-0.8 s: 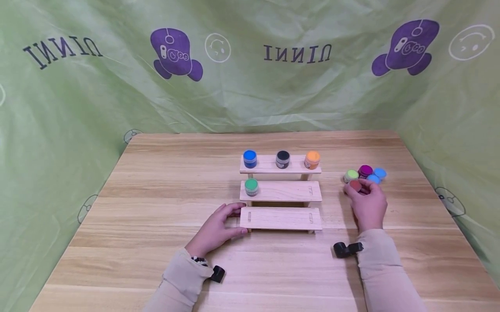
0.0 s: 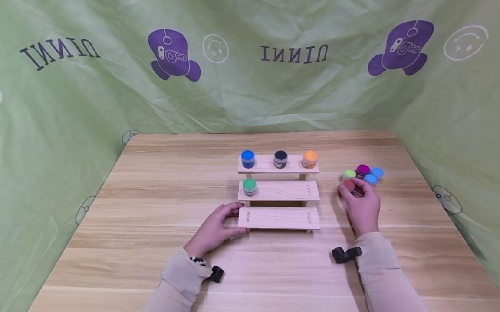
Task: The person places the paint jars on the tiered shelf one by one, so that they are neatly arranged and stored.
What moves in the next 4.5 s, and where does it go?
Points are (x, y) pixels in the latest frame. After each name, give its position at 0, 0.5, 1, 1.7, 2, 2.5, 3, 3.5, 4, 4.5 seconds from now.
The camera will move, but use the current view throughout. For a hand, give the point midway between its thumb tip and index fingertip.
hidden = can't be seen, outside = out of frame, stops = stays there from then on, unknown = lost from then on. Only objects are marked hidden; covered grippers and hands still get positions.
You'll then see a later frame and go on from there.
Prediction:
paint jar with brown lid: (348, 185) (346, 183) (334, 185) (329, 187) (323, 188) (316, 188) (308, 188) (300, 188) (292, 187) (287, 187)
right hand: (348, 181) (347, 179) (335, 182) (330, 184) (323, 186) (316, 186) (307, 187) (300, 187) (291, 187) (285, 186)

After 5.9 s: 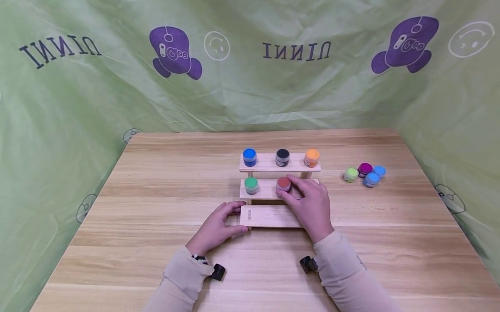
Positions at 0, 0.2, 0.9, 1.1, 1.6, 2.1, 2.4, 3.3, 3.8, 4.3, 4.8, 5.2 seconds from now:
right hand: (283, 185) (283, 186) (290, 189) (293, 189) (305, 187) (334, 174) (345, 170) (367, 171) (371, 171) stops

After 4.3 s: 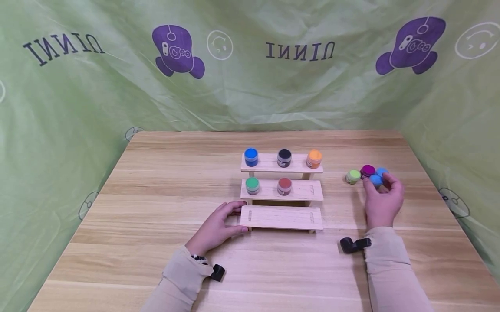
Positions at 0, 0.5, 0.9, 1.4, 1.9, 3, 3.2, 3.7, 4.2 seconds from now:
light blue paint jar: (375, 181) (371, 181) (370, 181) (370, 180) (371, 180) (340, 185) (337, 185) (333, 186) (326, 187)
right hand: (377, 176) (374, 177) (374, 177) (374, 175) (373, 176) (342, 182) (340, 182) (335, 183) (328, 184)

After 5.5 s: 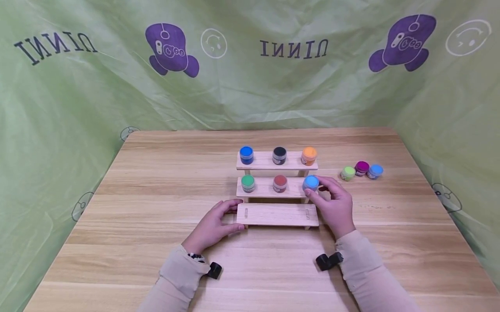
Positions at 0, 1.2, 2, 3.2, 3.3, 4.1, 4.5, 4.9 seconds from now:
right hand: (311, 184) (311, 184) (317, 183) (338, 176) (341, 175) (356, 172) stops

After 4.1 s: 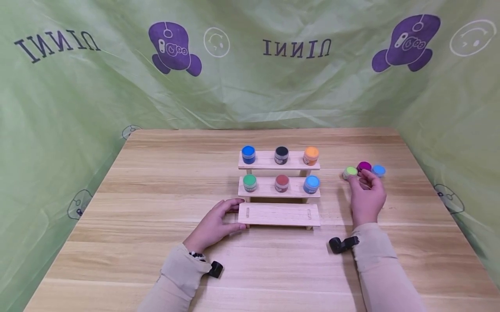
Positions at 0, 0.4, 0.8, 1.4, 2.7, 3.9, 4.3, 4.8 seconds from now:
lime green paint jar: (350, 173) (350, 173) (350, 173) (350, 173) (341, 184) (333, 193) (318, 199) (294, 206)
right hand: (358, 172) (356, 169) (355, 169) (354, 169) (343, 180) (335, 190) (321, 198) (296, 208)

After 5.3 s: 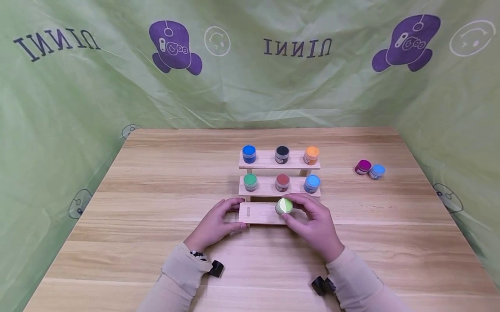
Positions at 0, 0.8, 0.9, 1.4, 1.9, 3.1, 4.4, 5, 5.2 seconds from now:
lime green paint jar: (284, 206) (271, 208) (269, 208) (262, 208) (257, 209) (251, 210) stops
right hand: (284, 209) (270, 210) (269, 210) (261, 210) (255, 210) (249, 210) (295, 184) (338, 163) (344, 160)

